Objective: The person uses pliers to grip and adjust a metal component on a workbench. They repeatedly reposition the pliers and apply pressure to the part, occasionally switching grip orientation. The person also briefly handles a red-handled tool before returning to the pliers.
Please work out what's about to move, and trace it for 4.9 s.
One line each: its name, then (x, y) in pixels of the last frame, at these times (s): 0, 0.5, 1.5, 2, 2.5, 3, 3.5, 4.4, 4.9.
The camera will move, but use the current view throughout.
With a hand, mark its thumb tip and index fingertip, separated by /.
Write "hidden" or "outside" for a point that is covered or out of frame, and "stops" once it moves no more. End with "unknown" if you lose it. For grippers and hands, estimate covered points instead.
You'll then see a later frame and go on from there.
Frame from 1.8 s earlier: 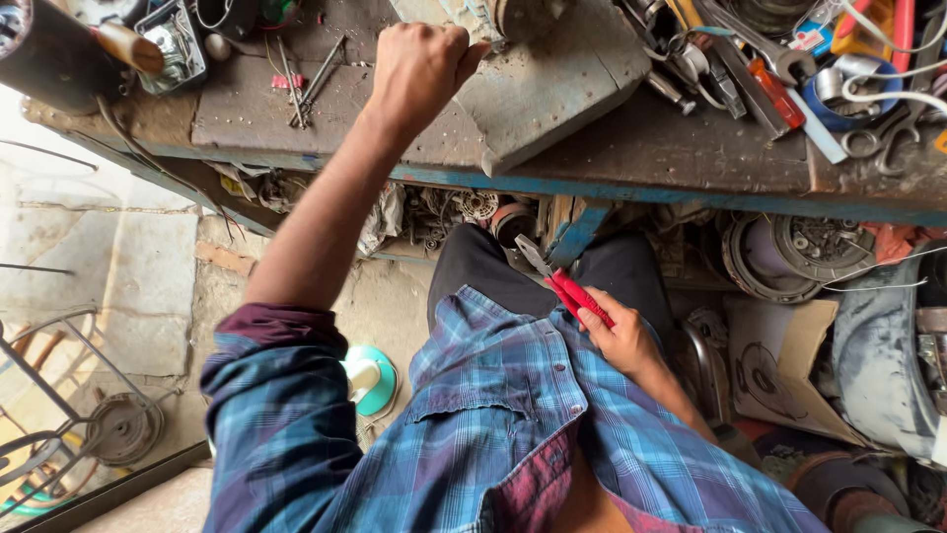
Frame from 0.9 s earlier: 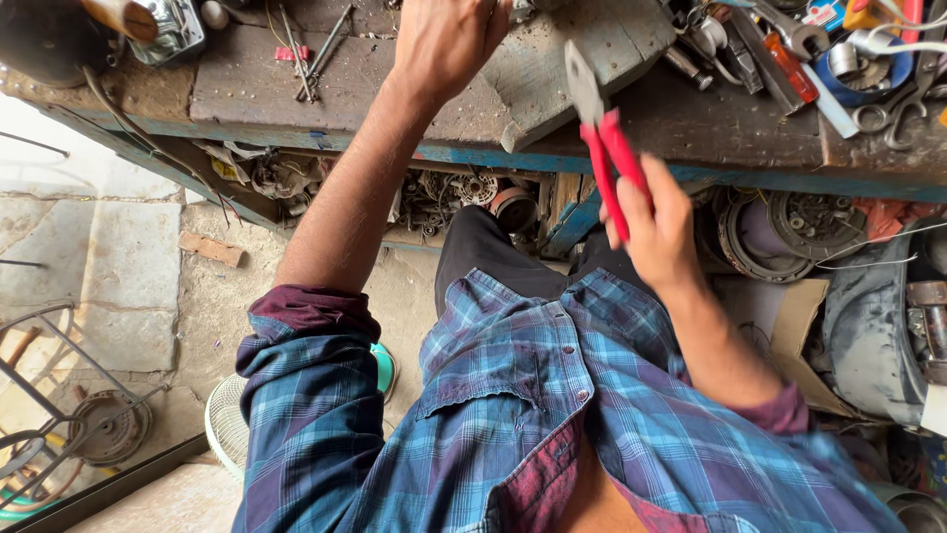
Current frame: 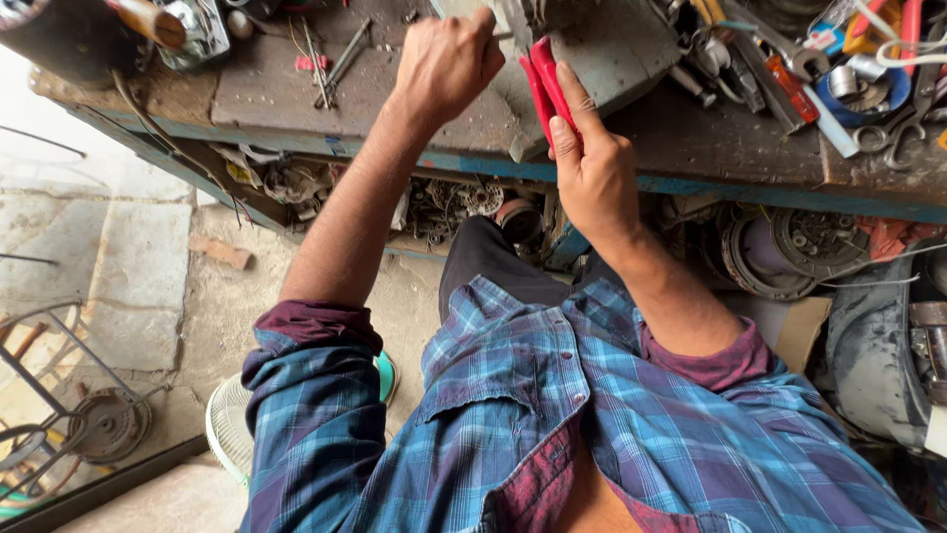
red-handled combination pliers: (540, 67) (538, 71) (543, 70) (543, 80) (705, 142) (655, 125) (648, 123) (796, 85) (790, 104)
small silver open-end wrench: (502, 36) (505, 32) (501, 36) (471, 81) (455, 67) (424, 88) (429, 84) (437, 74) (439, 79)
silver locking pliers: (690, 83) (690, 83) (690, 83) (690, 83) (690, 83) (690, 83) (690, 83) (690, 83) (659, 63)
left hand: (489, 35)/(476, 44) (493, 37)/(479, 44) (478, 50)/(475, 47) (445, 84)/(441, 91) (452, 73)/(424, 88) (432, 86)/(405, 111) (430, 89)/(407, 109) (429, 92)/(411, 99) (433, 95)/(413, 101)
right hand: (553, 117)/(563, 63) (556, 122)/(568, 71) (562, 117)/(571, 65) (560, 135)/(567, 83) (681, 152)/(740, 122) (667, 130)/(728, 96) (668, 125)/(716, 96) (777, 111)/(839, 89) (676, 105)/(687, 89)

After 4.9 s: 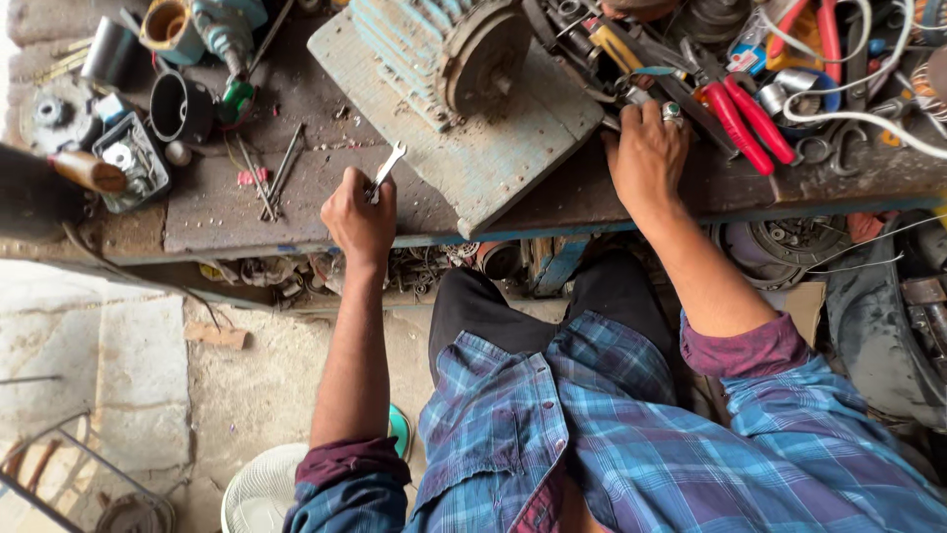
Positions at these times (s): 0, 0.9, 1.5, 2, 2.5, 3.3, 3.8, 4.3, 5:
small silver open-end wrench: (385, 170) (375, 164) (364, 213) stops
silver locking pliers: (595, 101) (688, 57) (549, 190) (517, 211) (491, 210) (483, 215) (488, 222) stops
left hand: (384, 180)/(366, 192) (391, 176)/(357, 177) (499, 266)/(484, 249) (492, 271)/(482, 267) (457, 242)/(448, 253) (509, 270)/(476, 233) (501, 270)/(484, 247) (506, 277)/(494, 262) (535, 303)/(518, 289)
right hand: (620, 136)/(627, 120) (726, 66)/(701, 99) (637, 264)/(608, 280) (564, 257)/(548, 277) (527, 221)/(518, 258) (514, 229)/(504, 263) (509, 226)/(489, 242) (511, 222)/(465, 243) (508, 212)/(470, 224)

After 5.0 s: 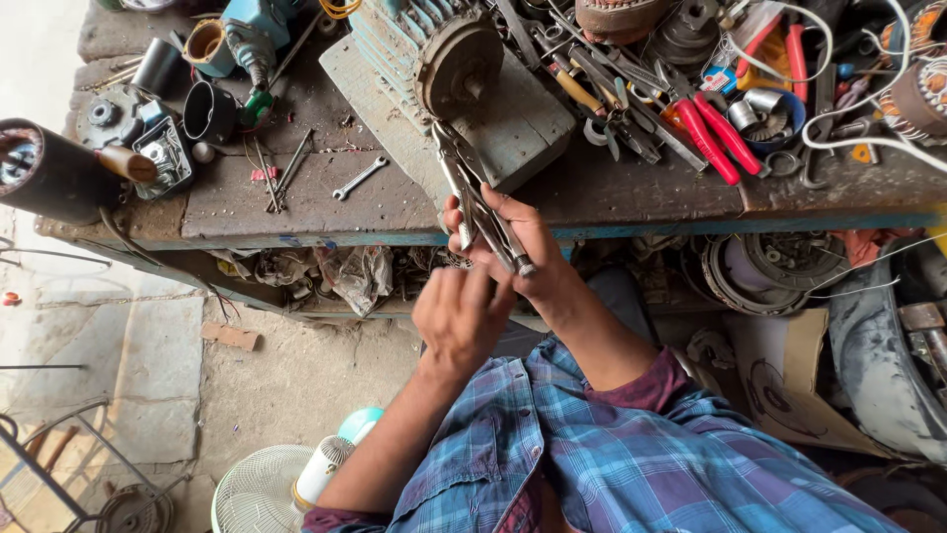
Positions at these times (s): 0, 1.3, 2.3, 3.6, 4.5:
silver locking pliers: (473, 195) (464, 196) (463, 190) (467, 197) (506, 201)
left hand: (507, 264)/(488, 245) (509, 297)/(523, 275) (520, 285)/(522, 262) (520, 288)/(513, 306) (508, 190)/(520, 209)
right hand: (491, 185)/(456, 195) (477, 194)/(444, 215) (473, 200)/(451, 205) (474, 217)/(452, 210) (544, 242)/(523, 193)

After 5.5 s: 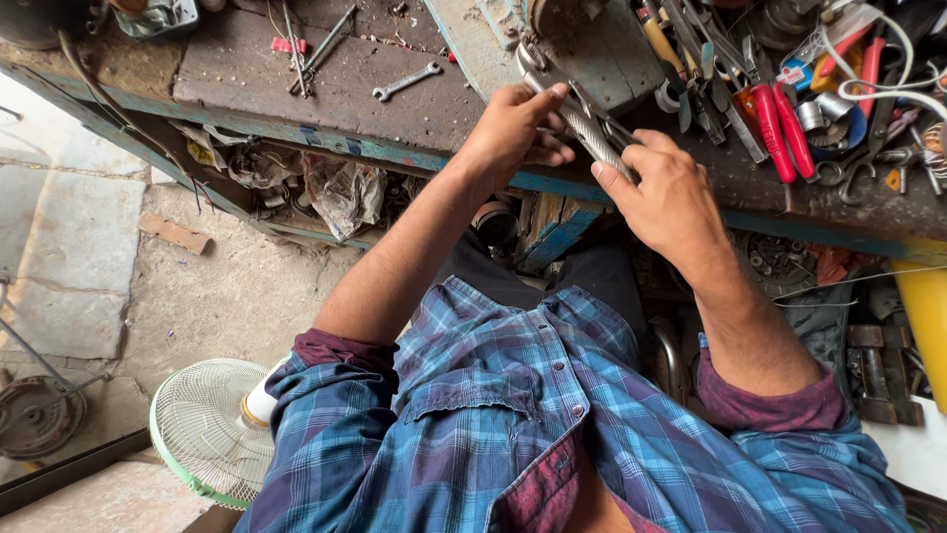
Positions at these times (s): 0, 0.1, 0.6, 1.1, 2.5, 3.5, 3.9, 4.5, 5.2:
silver locking pliers: (580, 116) (581, 118) (576, 113) (578, 119) (578, 114) (593, 111) (597, 129) stops
left hand: (557, 85)/(562, 109) (557, 85)/(561, 106) (559, 82)/(562, 102) (565, 88)/(567, 103) (594, 138)/(605, 148) (615, 195)/(625, 197) (646, 218)/(668, 220) stops
right hand: (598, 168)/(622, 172) (598, 168)/(625, 174) (593, 163)/(625, 183) (588, 173)/(621, 184) (596, 165)/(620, 166) (594, 162)/(619, 154) (587, 167)/(618, 162) (574, 169)/(617, 161) (584, 158)/(609, 147)

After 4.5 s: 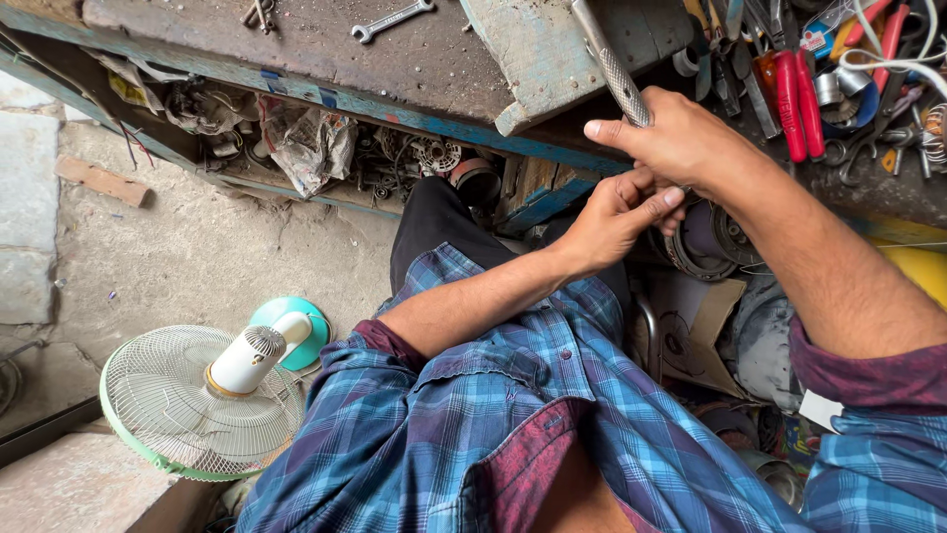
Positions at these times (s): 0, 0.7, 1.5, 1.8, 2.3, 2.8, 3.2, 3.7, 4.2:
silver locking pliers: (621, 83) (621, 80) (604, 54) (592, 52) (595, 47) (597, 67) (605, 62) (605, 61) (604, 44)
left hand: (675, 193)/(687, 195) (666, 190)/(688, 194) (622, 71)/(640, 94) (629, 75)/(651, 96) (628, 72)/(633, 68) (628, 82)/(638, 87) (634, 73)/(647, 90) (634, 75)/(646, 88) (651, 82)/(629, 104)
right hand: (598, 132)/(638, 125) (606, 119)/(629, 108) (610, 100)/(616, 97) (603, 105)/(614, 83) (602, 91)/(620, 82) (608, 97)/(621, 102) (619, 101)/(627, 101) (616, 105)/(628, 89) (609, 78)/(645, 72)

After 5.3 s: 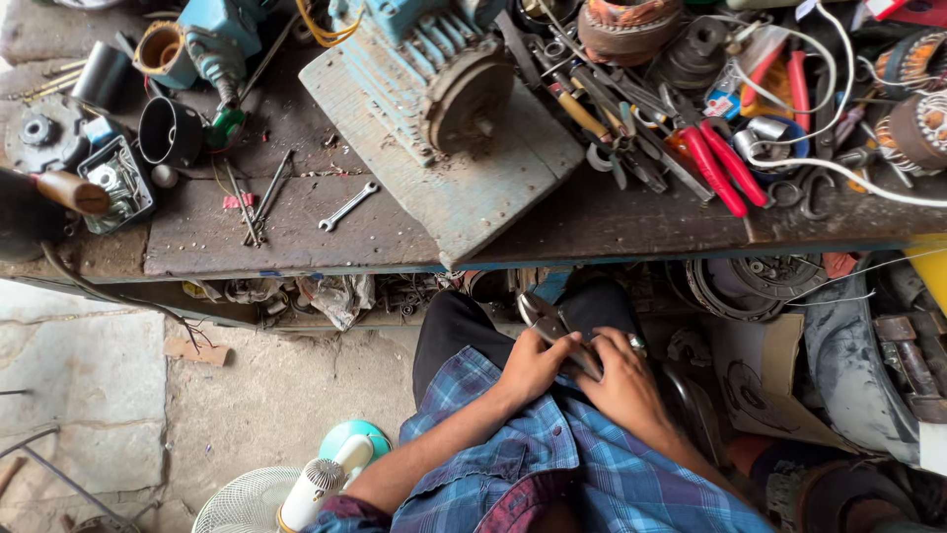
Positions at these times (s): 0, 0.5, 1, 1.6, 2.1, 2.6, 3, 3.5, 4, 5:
silver locking pliers: (559, 335) (525, 324) (498, 335) (473, 332) (507, 331) (497, 253) (478, 248) (482, 251) (477, 252) (470, 251)
left hand: (575, 337)/(575, 348) (527, 316)/(529, 320) (500, 326)/(496, 317) (466, 325)/(462, 316) (511, 331)/(501, 308) (498, 279)/(503, 275) (478, 277)/(474, 260) (478, 274)/(479, 261) (461, 278)/(480, 266) (463, 289)/(482, 278)
right hand: (571, 369)/(591, 336) (562, 370)/(572, 345) (564, 366)/(565, 353) (587, 342)/(592, 324) (546, 359)/(541, 366) (565, 273)/(576, 295) (551, 253)/(566, 254) (539, 283)/(568, 255) (510, 275)/(523, 243) (487, 278)/(505, 242)

